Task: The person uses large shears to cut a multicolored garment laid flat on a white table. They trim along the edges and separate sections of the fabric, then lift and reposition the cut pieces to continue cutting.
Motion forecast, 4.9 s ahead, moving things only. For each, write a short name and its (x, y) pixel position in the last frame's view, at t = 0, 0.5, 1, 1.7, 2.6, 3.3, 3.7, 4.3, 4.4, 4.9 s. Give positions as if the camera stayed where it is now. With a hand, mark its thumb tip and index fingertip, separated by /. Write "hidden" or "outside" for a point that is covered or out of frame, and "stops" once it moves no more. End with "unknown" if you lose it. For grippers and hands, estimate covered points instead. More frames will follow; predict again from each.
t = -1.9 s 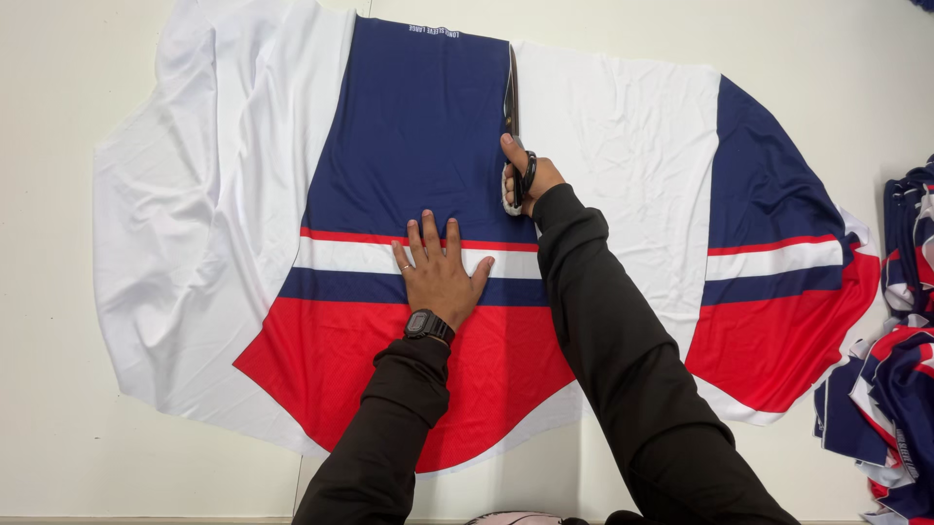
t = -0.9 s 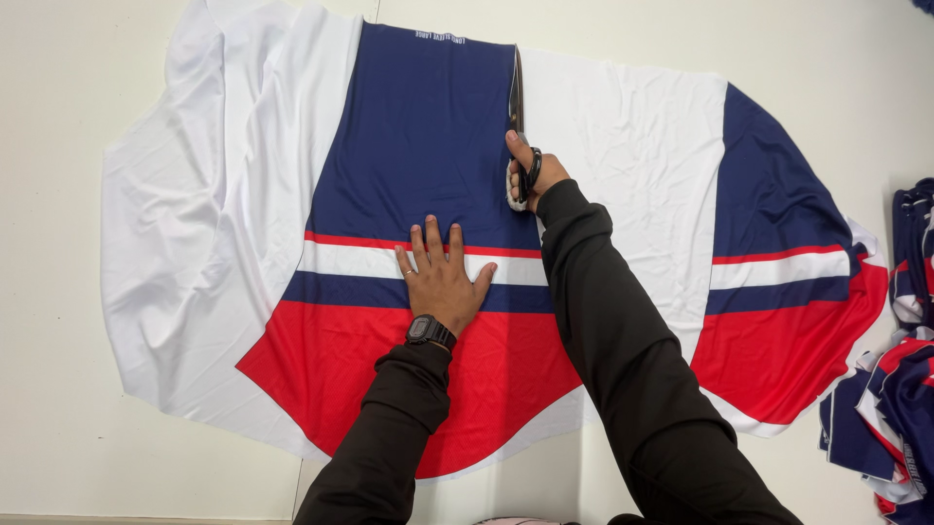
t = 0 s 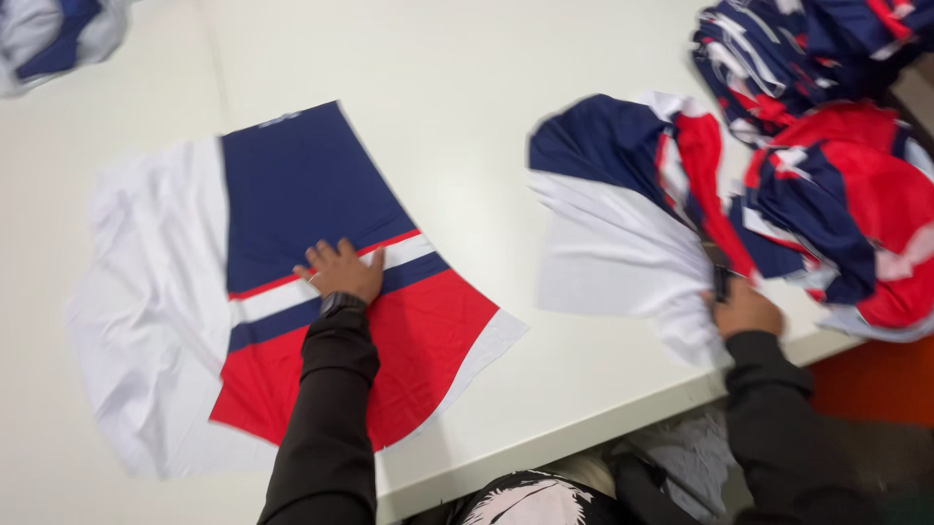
large black shears: (712, 255) (586, 218) (601, 117) (318, 229) (413, 146) (541, 238) (491, 211) (490, 200) (492, 196) (457, 182)
red, white and navy fabric panel: (299, 280) (270, 273) (270, 273) (300, 261) (360, 197) (400, 226) (412, 223) (401, 239) (401, 242) (389, 258)
white fabric piece with navy and red print: (649, 211) (636, 235) (613, 200) stops
left hand: (380, 252)/(338, 240) (499, 330)/(464, 302) (464, 404)/(426, 385) (328, 417)/(287, 416) (320, 355)/(278, 352) (263, 174)/(202, 136) (416, 399)/(386, 370) (344, 458)/(325, 466) (356, 395)/(327, 388) (396, 430)/(373, 411)
right hand: (699, 294)/(730, 295) (607, 244)/(625, 221) (606, 180)/(620, 153) (360, 242)/(355, 209) (445, 178)/(451, 146) (532, 286)/(556, 258) (508, 244)/(525, 215) (508, 240)/(526, 214) (508, 235)/(526, 208) (480, 222)/(495, 189)

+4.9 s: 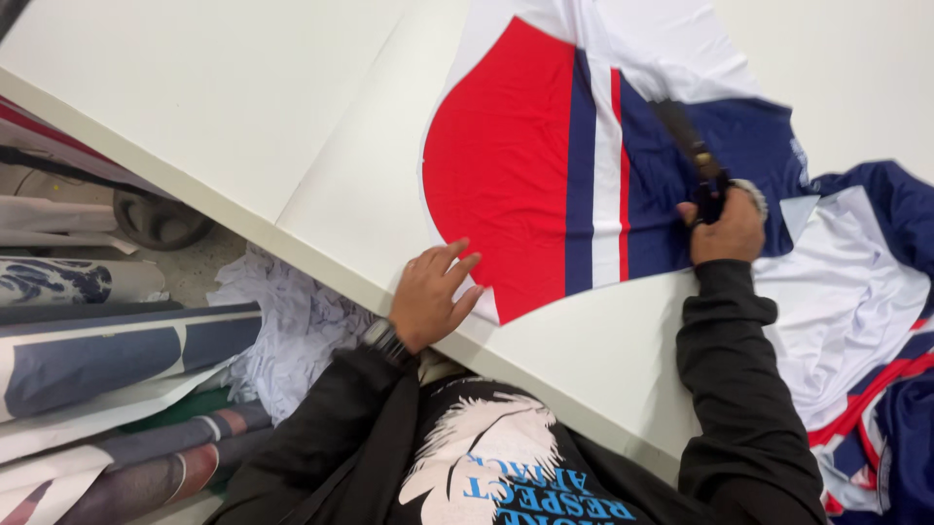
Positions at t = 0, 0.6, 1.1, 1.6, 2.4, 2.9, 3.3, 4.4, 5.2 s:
large black shears: (700, 157) (697, 103) (655, 309) (607, 376) (593, 356) (597, 357) (595, 353) (592, 342) (582, 334)
red, white and navy fabric panel: (601, 160) (660, 157) (644, 155) (644, 155) (619, 158) (620, 163) (619, 158) (614, 152) (611, 156)
left hand: (475, 293)/(471, 262) (513, 268)/(504, 209) (520, 347)/(521, 306) (521, 342)/(514, 302) (521, 335)/(515, 300) (522, 338)/(516, 304) (523, 340)/(517, 305) (527, 339)/(517, 304) (522, 332)/(512, 294)
right hand: (679, 209)/(726, 193) (680, 161)/(726, 146) (645, 362)/(645, 353) (624, 433)/(632, 438) (606, 403)/(620, 409) (609, 408)/(624, 412) (612, 401)/(627, 408) (607, 387)/(626, 395) (599, 378)/(618, 385)

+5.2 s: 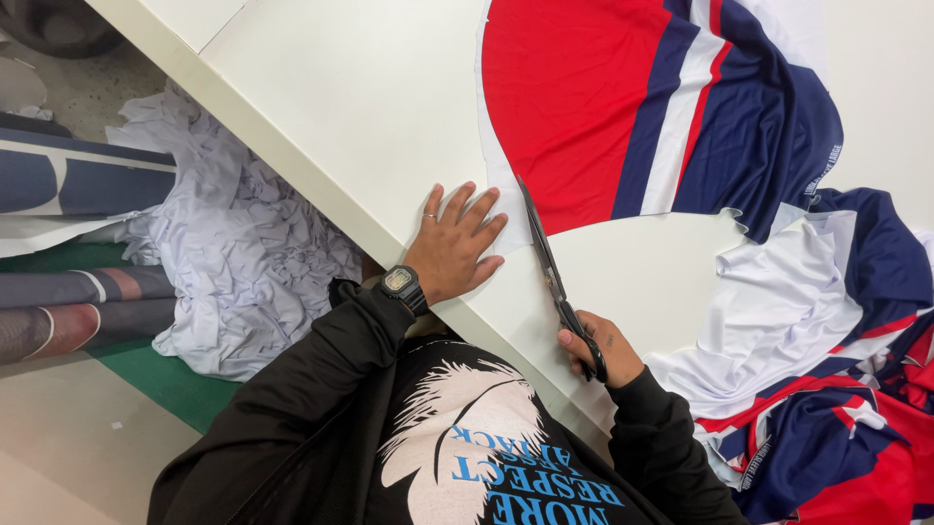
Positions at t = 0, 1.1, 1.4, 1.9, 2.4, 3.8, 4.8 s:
large black shears: (555, 283) (557, 262) (557, 261) (553, 254) (553, 248) (547, 239) (537, 227)
red, white and navy fabric panel: (677, 96) (673, 86) (672, 87) (665, 84) (665, 74) (670, 70) (685, 66)
left hand: (496, 261)/(501, 217) (500, 261)/(502, 217) (500, 261)/(502, 219) (501, 261)/(502, 219) (502, 261)/(502, 217) (505, 265)/(505, 223) (487, 146)/(474, 145)
right hand: (558, 331)/(570, 344) (565, 309)/(578, 322) (563, 307)/(577, 321) (562, 300)/(572, 313) (560, 291)/(572, 305) (548, 279)/(560, 294) (542, 273)/(552, 295)

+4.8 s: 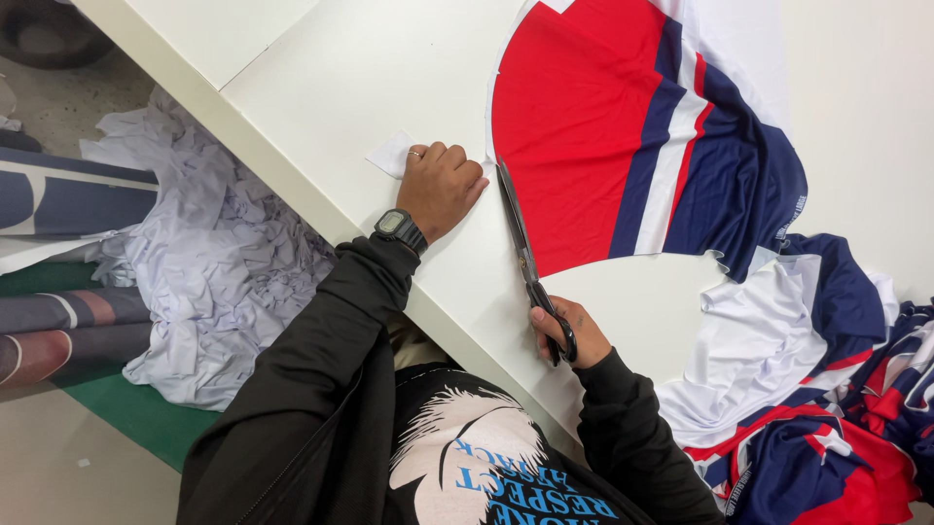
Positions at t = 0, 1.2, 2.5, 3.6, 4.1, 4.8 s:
large black shears: (527, 262) (522, 261) (515, 242) (511, 235) (500, 229) (496, 217)
left hand: (482, 182)/(470, 181) (482, 178)/(470, 182) (482, 178)/(470, 180) (481, 179)/(468, 185) (448, 136)/(435, 139) (445, 141)/(432, 146)
right hand: (531, 307)/(538, 328) (527, 298)/(531, 325) (516, 279)/(517, 307) (507, 270)/(506, 300) (501, 267)/(495, 298) (488, 253)/(482, 284)

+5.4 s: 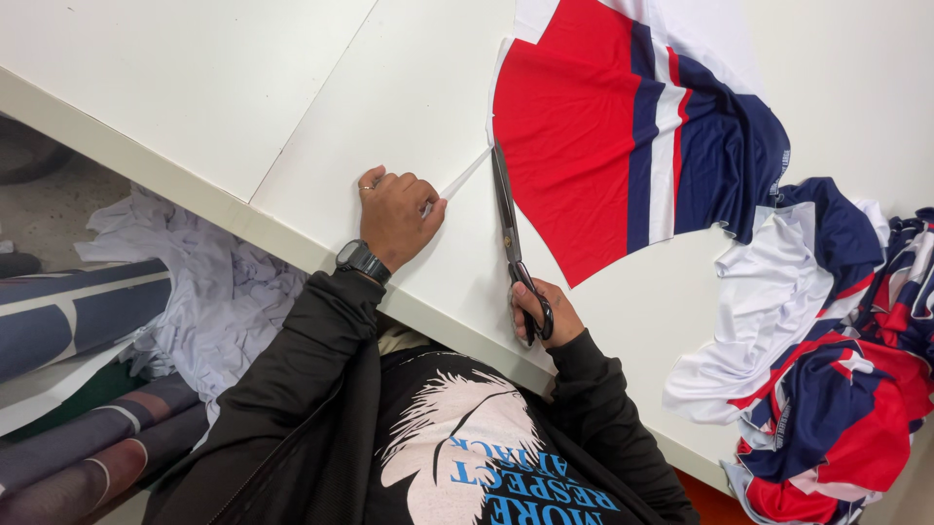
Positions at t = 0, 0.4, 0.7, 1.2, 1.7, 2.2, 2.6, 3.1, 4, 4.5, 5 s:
large black shears: (512, 245) (509, 241) (510, 238) (505, 235) (505, 231) (505, 226) (505, 225) (505, 226) (574, 284) (484, 314) (484, 282)
red, white and navy fabric panel: (657, 117) (655, 117) (658, 116) (663, 114) (663, 117) (659, 116) (657, 116) (656, 120) (653, 146) (639, 183) (636, 183)
left hand: (441, 202)/(430, 210) (441, 201)/(430, 209) (436, 203)/(426, 210) (438, 203)/(426, 209) (435, 200)/(424, 207) (435, 201)/(424, 207) (435, 203)/(423, 210) (434, 201)/(422, 208) (409, 234)/(409, 230) (468, 209)/(463, 196) (473, 203)/(461, 200)
right hand: (516, 280)/(518, 308) (509, 278)/(513, 304) (514, 273)/(514, 302) (501, 271)/(500, 297) (506, 268)/(501, 298) (503, 262)/(497, 290) (501, 260)/(497, 288) (494, 262)/(493, 288) (553, 322)/(592, 320) (484, 363)/(476, 377) (478, 323)/(472, 345)

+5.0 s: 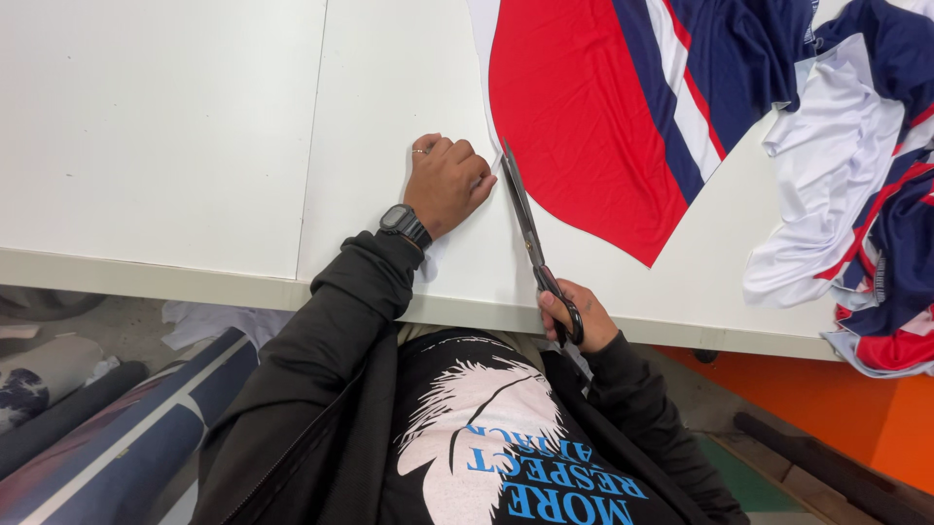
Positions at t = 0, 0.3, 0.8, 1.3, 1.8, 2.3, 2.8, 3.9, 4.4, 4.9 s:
large black shears: (534, 248) (532, 237) (534, 237) (531, 241) (528, 240) (520, 234) (516, 234) (513, 218) (509, 210) (508, 206)
red, white and navy fabric panel: (664, 80) (660, 73) (657, 69) (658, 67) (655, 66) (652, 65) (651, 61) (662, 53) stops
left hand: (492, 177)/(480, 180) (488, 177)/(477, 179) (488, 178)/(476, 181) (486, 178)/(475, 182) (457, 164)/(445, 169) (458, 166)/(446, 171) (453, 165)/(441, 169) (441, 160)/(431, 165) stops
right hand: (542, 292)/(545, 310) (541, 279)/(544, 298) (539, 280)/(547, 298) (533, 279)/(541, 299) (539, 276)/(541, 299) (525, 269)/(530, 294) (521, 269)/(526, 296) (520, 254)/(518, 283) (507, 244)/(508, 274) (508, 240)/(504, 271)

